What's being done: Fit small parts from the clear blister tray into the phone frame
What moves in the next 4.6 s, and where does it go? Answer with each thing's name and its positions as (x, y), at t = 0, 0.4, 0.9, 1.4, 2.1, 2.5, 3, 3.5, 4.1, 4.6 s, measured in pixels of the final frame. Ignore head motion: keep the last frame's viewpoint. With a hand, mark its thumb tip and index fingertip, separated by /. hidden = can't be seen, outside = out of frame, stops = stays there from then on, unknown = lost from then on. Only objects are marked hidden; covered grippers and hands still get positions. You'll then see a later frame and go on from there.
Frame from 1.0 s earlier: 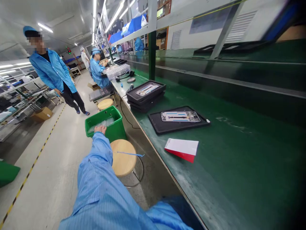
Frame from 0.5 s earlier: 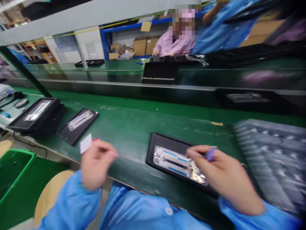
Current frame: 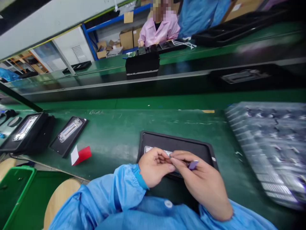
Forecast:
purple-handled tweezers: (187, 164) (185, 162) (193, 165) (192, 168) (183, 185) (179, 162) (174, 165) (174, 165) (171, 158) (173, 167)
left hand: (179, 168)/(168, 159) (177, 163)/(168, 157) (176, 166)/(165, 153) (182, 170)/(168, 157) (167, 165)/(165, 159) (158, 159)/(159, 150) (159, 160)/(159, 151) stops
right hand: (173, 157)/(172, 159) (172, 156)/(174, 157) (172, 159)/(176, 161) (171, 165)/(171, 164) (178, 173)/(170, 168) (179, 155)/(174, 154) (177, 156)/(173, 156) (181, 159)/(174, 154) (178, 155)/(172, 153) (181, 163)/(173, 154)

